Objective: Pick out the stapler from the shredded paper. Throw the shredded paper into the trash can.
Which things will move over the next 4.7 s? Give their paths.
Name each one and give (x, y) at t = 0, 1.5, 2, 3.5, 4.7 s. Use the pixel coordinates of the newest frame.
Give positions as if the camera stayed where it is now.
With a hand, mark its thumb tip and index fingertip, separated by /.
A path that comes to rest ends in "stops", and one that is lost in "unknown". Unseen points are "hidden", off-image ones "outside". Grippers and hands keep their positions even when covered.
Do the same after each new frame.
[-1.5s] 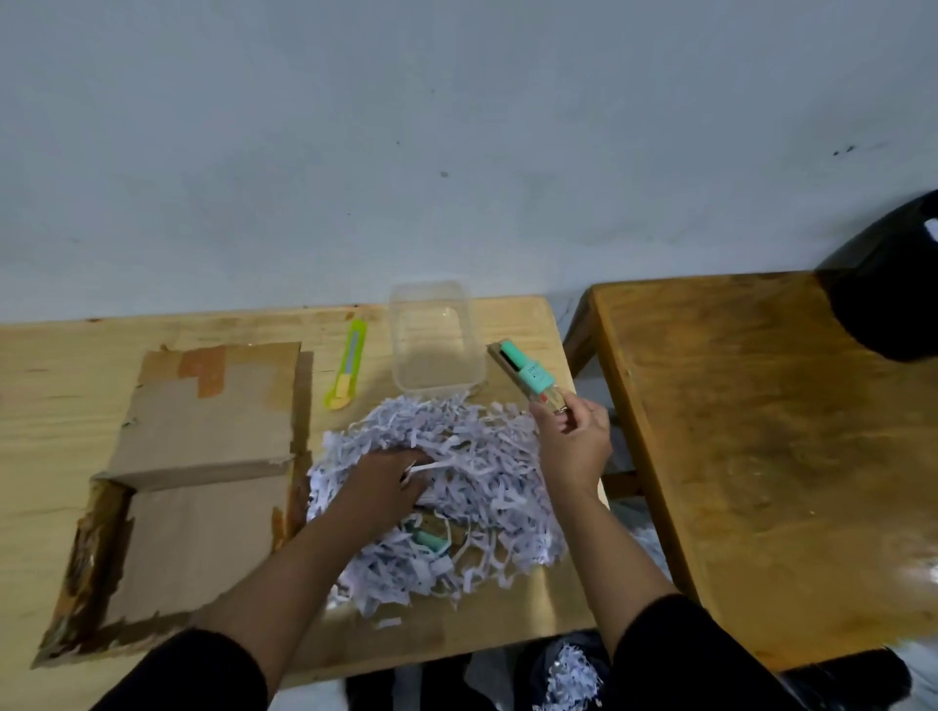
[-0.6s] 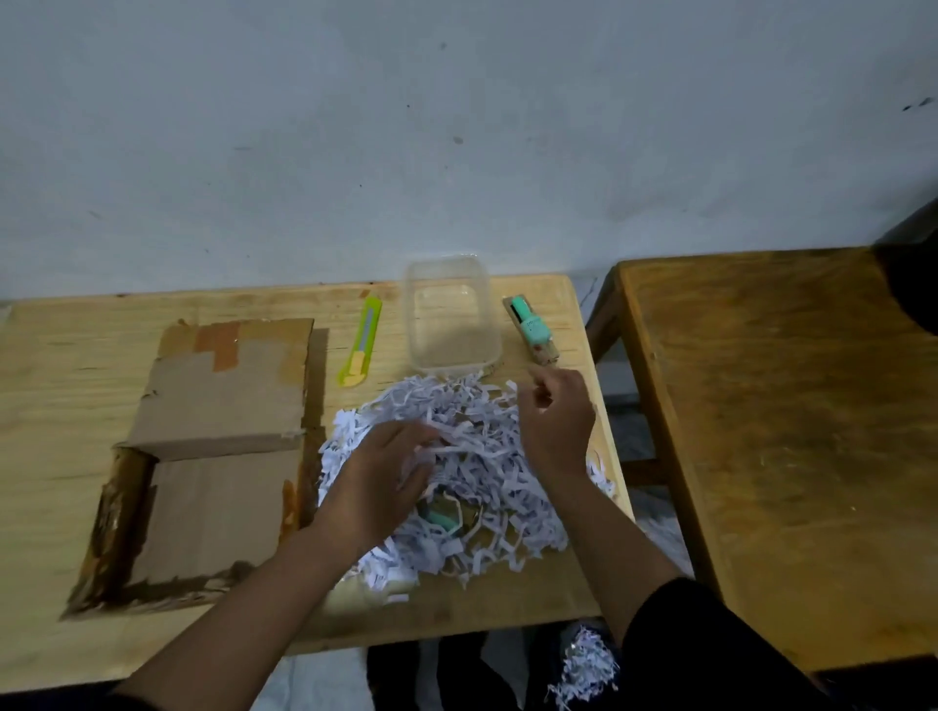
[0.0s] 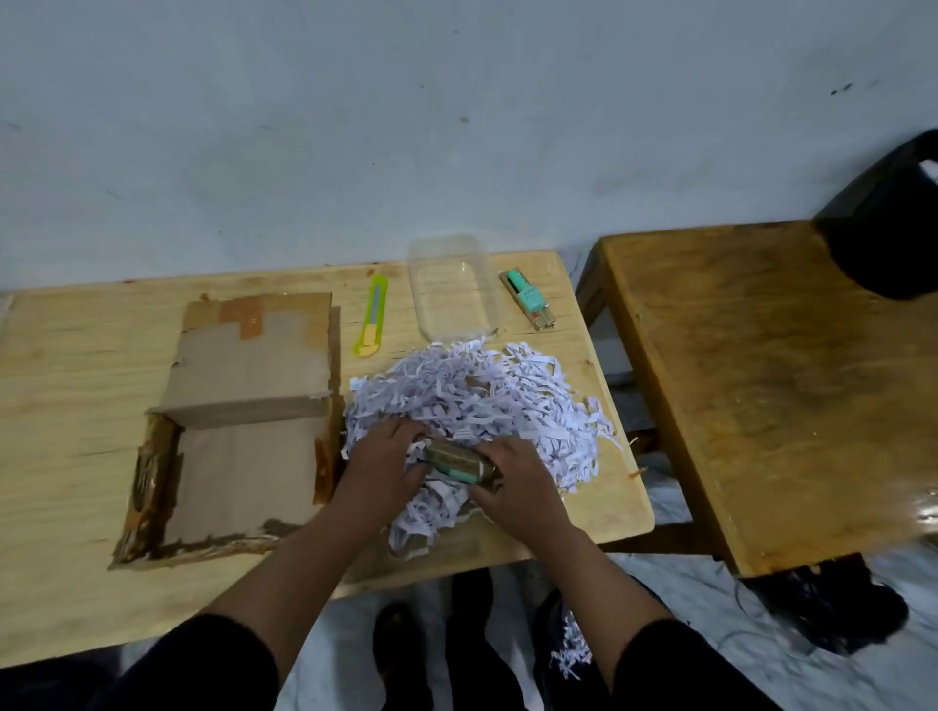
teal stapler: (462, 465) (490, 432) (540, 377) (557, 313) (557, 313)
left hand: (428, 463)/(431, 427) (427, 450)/(424, 405) (426, 451)/(425, 407) (428, 507)/(427, 380) (490, 428)/(502, 384)
right hand: (467, 486)/(473, 446) (508, 450)/(513, 419) (546, 410)/(569, 384) (549, 464)/(557, 370) (502, 439)/(507, 375)

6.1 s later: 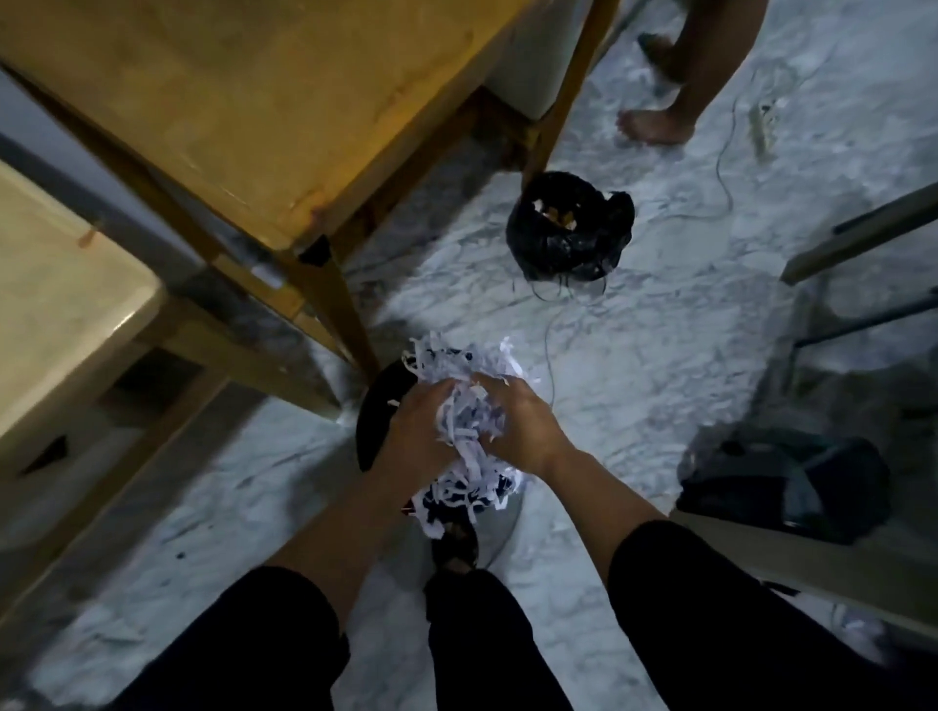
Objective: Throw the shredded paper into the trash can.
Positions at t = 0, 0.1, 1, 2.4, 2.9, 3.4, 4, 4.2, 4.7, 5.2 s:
pile of white shredded paper: (466, 425) (460, 430) (432, 447) stops
white paper scraps: hidden hidden outside outside outside outside outside outside outside (335, 394)
left hand: (458, 443)/(449, 384) (455, 436)/(443, 380) (363, 152)/(314, 108) outside outside outside outside outside outside/(1, 376) (47, 386)/(42, 333)
right hand: (482, 437)/(477, 371) (481, 435)/(473, 370) (471, 111)/(488, 17) outside outside outside outside outside (107, 363)/(88, 356) (378, 393)/(377, 371)

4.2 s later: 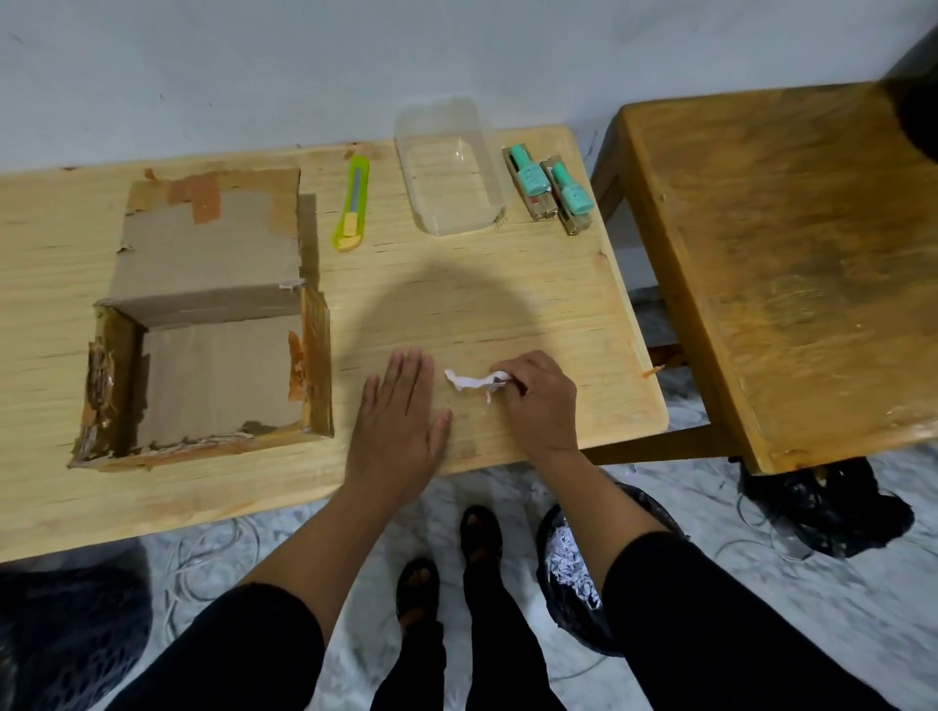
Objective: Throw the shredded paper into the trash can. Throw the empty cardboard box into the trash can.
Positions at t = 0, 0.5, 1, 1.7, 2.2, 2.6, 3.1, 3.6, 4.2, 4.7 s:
white paper scraps: (478, 383) (613, 457) (707, 561) hidden hidden hidden hidden hidden hidden hidden
open cardboard box: (213, 328) (213, 328) (213, 328) (213, 328) (213, 328) (242, 323) (286, 300) (505, 231) (801, 532) (677, 546)
left hand: (444, 408)/(425, 355) (549, 439)/(554, 405) (597, 446)/(592, 403) (587, 454)/(568, 450) (315, 396)/(290, 346) (163, 434)/(67, 377) (151, 423)/(73, 333) (329, 389)/(269, 226) outside/(829, 568) (710, 647)/(726, 570)
right hand: (509, 381)/(493, 371) (632, 458)/(623, 445) (721, 576)/(718, 554) (699, 504)/(709, 467) (461, 381)/(487, 320) (233, 452)/(307, 351) (222, 428)/(322, 336) (410, 420)/(570, 352) outside outside

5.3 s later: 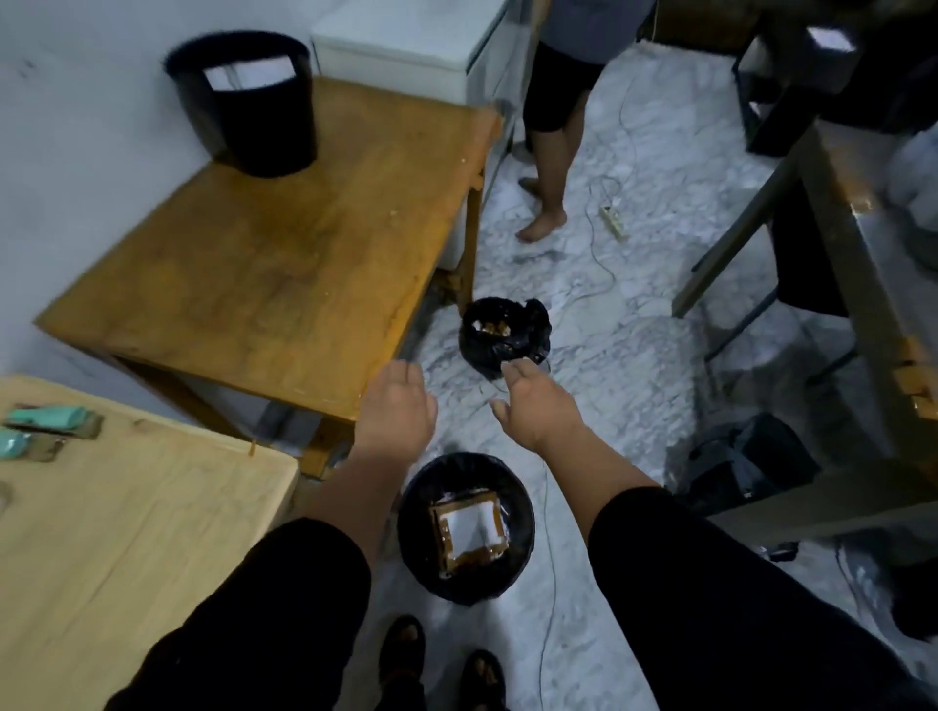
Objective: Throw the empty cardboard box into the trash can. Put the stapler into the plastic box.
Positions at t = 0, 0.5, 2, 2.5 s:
teal stapler: (54, 421) (54, 421) (20, 416) (23, 413)
left hand: (427, 401)/(411, 392) (172, 280)/(126, 254) outside outside
right hand: (492, 393)/(505, 356) (250, 266)/(261, 193) (9, 464)/(19, 390) (7, 453)/(22, 390)

